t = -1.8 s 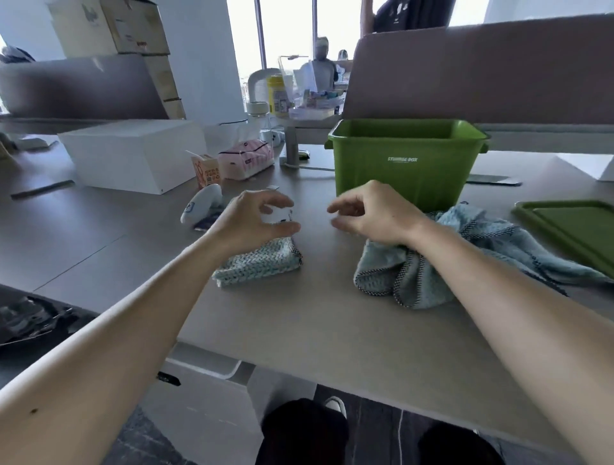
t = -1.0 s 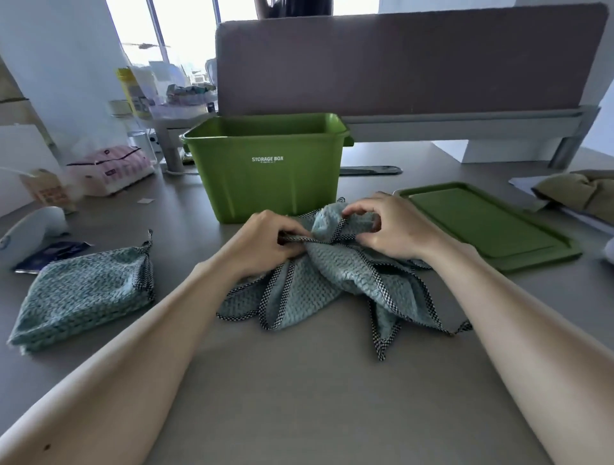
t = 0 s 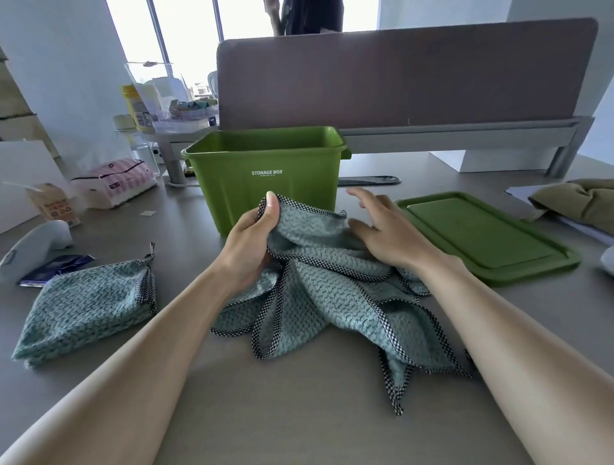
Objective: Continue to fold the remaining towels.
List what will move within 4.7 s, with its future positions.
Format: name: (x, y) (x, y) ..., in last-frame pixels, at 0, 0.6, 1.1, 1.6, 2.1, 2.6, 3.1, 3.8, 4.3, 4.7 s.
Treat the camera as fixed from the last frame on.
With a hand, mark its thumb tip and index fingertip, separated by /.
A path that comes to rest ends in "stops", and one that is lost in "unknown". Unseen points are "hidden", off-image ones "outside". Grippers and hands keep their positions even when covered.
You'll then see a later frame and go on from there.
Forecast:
teal towel with checkered trim: (309, 235) (305, 250) (310, 225) (313, 197) (335, 252) (336, 257) (337, 236) (352, 260) (351, 268) (351, 269)
left hand: (277, 195)/(299, 221) (301, 224)/(314, 230) (268, 184)/(263, 181) (234, 87)/(248, 139) (227, 118)/(251, 149) (267, 189)/(267, 205) (272, 185)/(276, 185) (285, 269)/(289, 249) (295, 300)/(292, 283) (298, 289)/(298, 275)
right hand: (346, 218)/(343, 188) (313, 253)/(304, 225) (340, 202)/(349, 200) (404, 89)/(396, 101) (389, 114)/(399, 149) (380, 174)/(399, 196) (390, 181)/(414, 207) (425, 264)/(408, 253) (434, 284)/(413, 280) (414, 297)/(404, 280)

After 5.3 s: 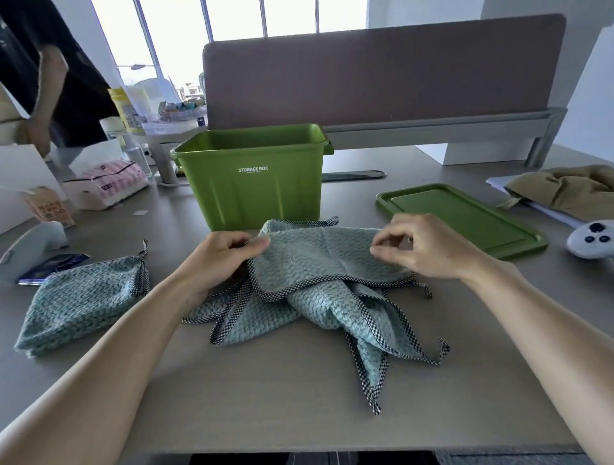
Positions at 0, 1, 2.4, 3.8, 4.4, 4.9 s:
teal towel with checkered trim: (326, 257) (303, 262) (365, 272) (370, 256) (365, 262) (365, 259)
left hand: (272, 239)/(275, 249) (263, 273)/(268, 237) (392, 243)/(379, 219) (377, 259)/(354, 228) (354, 226)/(328, 222) (353, 252)/(352, 227)
right hand: (371, 252)/(370, 249) (313, 276)/(313, 238) (405, 269)/(396, 247) (394, 249)/(400, 253) (367, 265)/(367, 229) (367, 264)/(368, 222)

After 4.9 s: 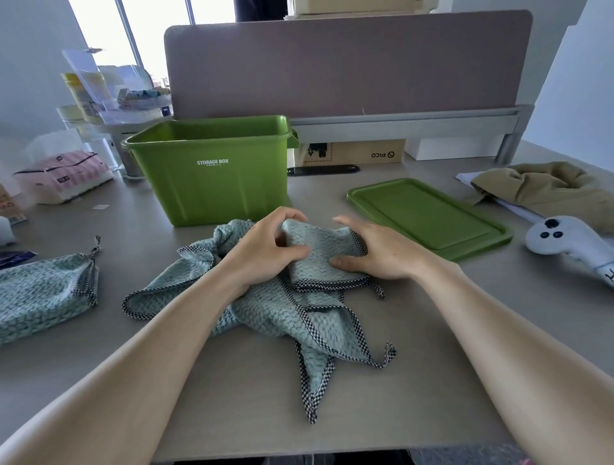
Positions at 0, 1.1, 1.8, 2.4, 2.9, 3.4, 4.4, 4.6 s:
teal towel with checkered trim: (323, 255) (288, 221) (7, 265) outside (12, 296) outside stops
teal towel with checkered trim: (305, 319) (305, 319) (305, 319) (305, 319) (305, 319) (305, 319) (282, 288) (284, 274)
left hand: (312, 248)/(311, 223) (273, 235)/(276, 187) (7, 309)/(9, 209) outside outside/(8, 277) (25, 260)/(15, 247) (263, 259)/(259, 256) (265, 247)/(268, 245)
right hand: (325, 260)/(332, 217) (324, 206)/(336, 171) (72, 290)/(67, 204) (48, 285)/(59, 245) (56, 300)/(55, 261) (112, 254)/(111, 235) (263, 264)/(277, 264) (281, 235)/(286, 234)

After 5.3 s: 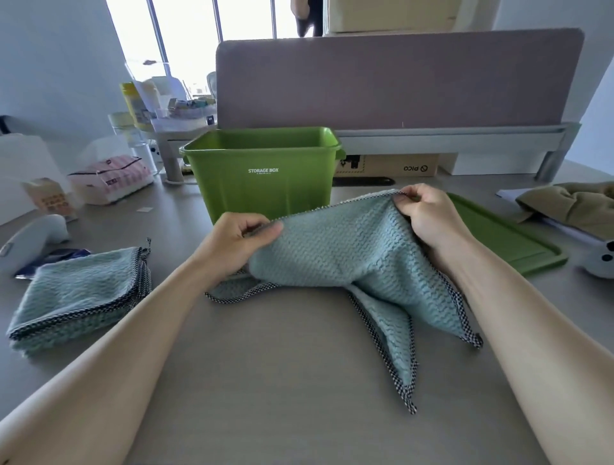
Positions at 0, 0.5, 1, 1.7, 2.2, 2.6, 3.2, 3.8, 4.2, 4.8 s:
teal towel with checkered trim: (350, 249) (357, 173) (364, 292) outside (344, 338) (339, 321) (335, 310) (336, 303) (332, 300) (316, 301)
left hand: (287, 227)/(275, 244) (248, 120)/(247, 128) (259, 247)/(245, 261) (267, 339)/(258, 342) (264, 294)/(258, 276) (271, 265)/(266, 275) (290, 276)/(282, 270) (298, 274)/(288, 268) (289, 267)/(283, 270) (289, 259)/(285, 251)
right hand: (391, 193)/(388, 197) (424, 118)/(427, 110) (437, 208)/(446, 205) (457, 343)/(432, 317) (413, 274)/(414, 265) (392, 257)/(394, 259) (380, 273)/(384, 266) (381, 274)/(389, 270) (383, 257)/(394, 262) (336, 305)/(323, 259)

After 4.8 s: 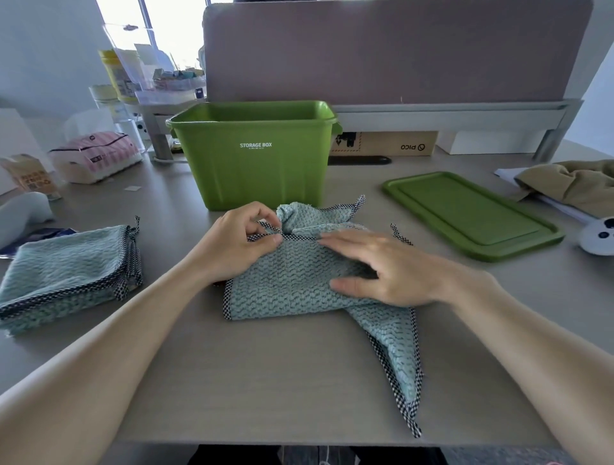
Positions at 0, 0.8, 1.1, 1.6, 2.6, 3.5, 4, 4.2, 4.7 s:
teal towel with checkered trim: (312, 273) (306, 268) (306, 268) (306, 265) (381, 265) (392, 269) (385, 265) stops
left hand: (284, 237)/(279, 229) (260, 252)/(262, 233) (274, 250)/(278, 227) (267, 283)/(284, 234) (370, 232)/(378, 186) (419, 291)/(392, 247) (410, 287)/(380, 231) (412, 292)/(381, 231) (412, 293)/(378, 230)
right hand: (332, 282)/(319, 237) (333, 288)/(323, 237) (335, 286)/(327, 237) (335, 292)/(325, 239) (417, 241)/(418, 245) (401, 253)/(417, 260) (392, 254)/(408, 261) (390, 253)/(407, 260) (395, 256)/(407, 257)

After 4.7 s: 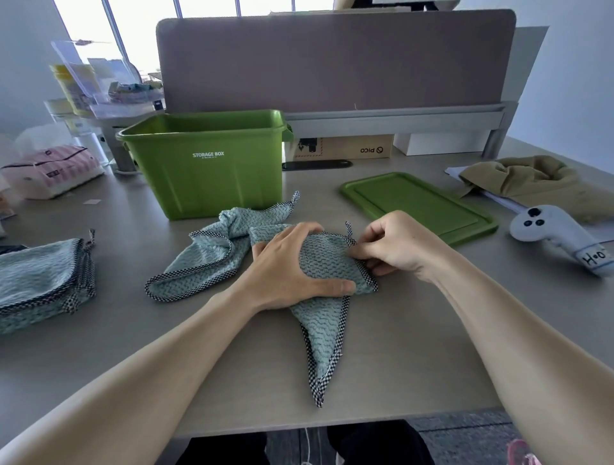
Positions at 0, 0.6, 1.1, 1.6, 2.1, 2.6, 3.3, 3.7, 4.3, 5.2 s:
teal towel with checkered trim: (328, 261) (330, 262) (333, 259) (272, 215) (56, 219) outside outside (5, 278) stops
teal towel with checkered trim: (323, 331) (323, 331) (323, 331) (323, 331) (323, 331) (323, 331) (323, 331) (323, 331) (323, 331) (299, 262)
left hand: (352, 286)/(326, 230) (311, 239)/(286, 222) (327, 260)/(332, 239) (265, 242)/(268, 185) (78, 253)/(67, 177) outside outside (54, 241)/(34, 223) (277, 243)/(262, 234) (272, 248)/(263, 244)
right hand: (343, 253)/(355, 254) (355, 257)/(353, 243) (353, 256)/(350, 244) (292, 222)/(305, 176) (126, 218)/(97, 187) (15, 265)/(28, 202) (38, 274)/(70, 236) (139, 233)/(141, 233) (309, 224)/(310, 228) (299, 228)/(307, 216)

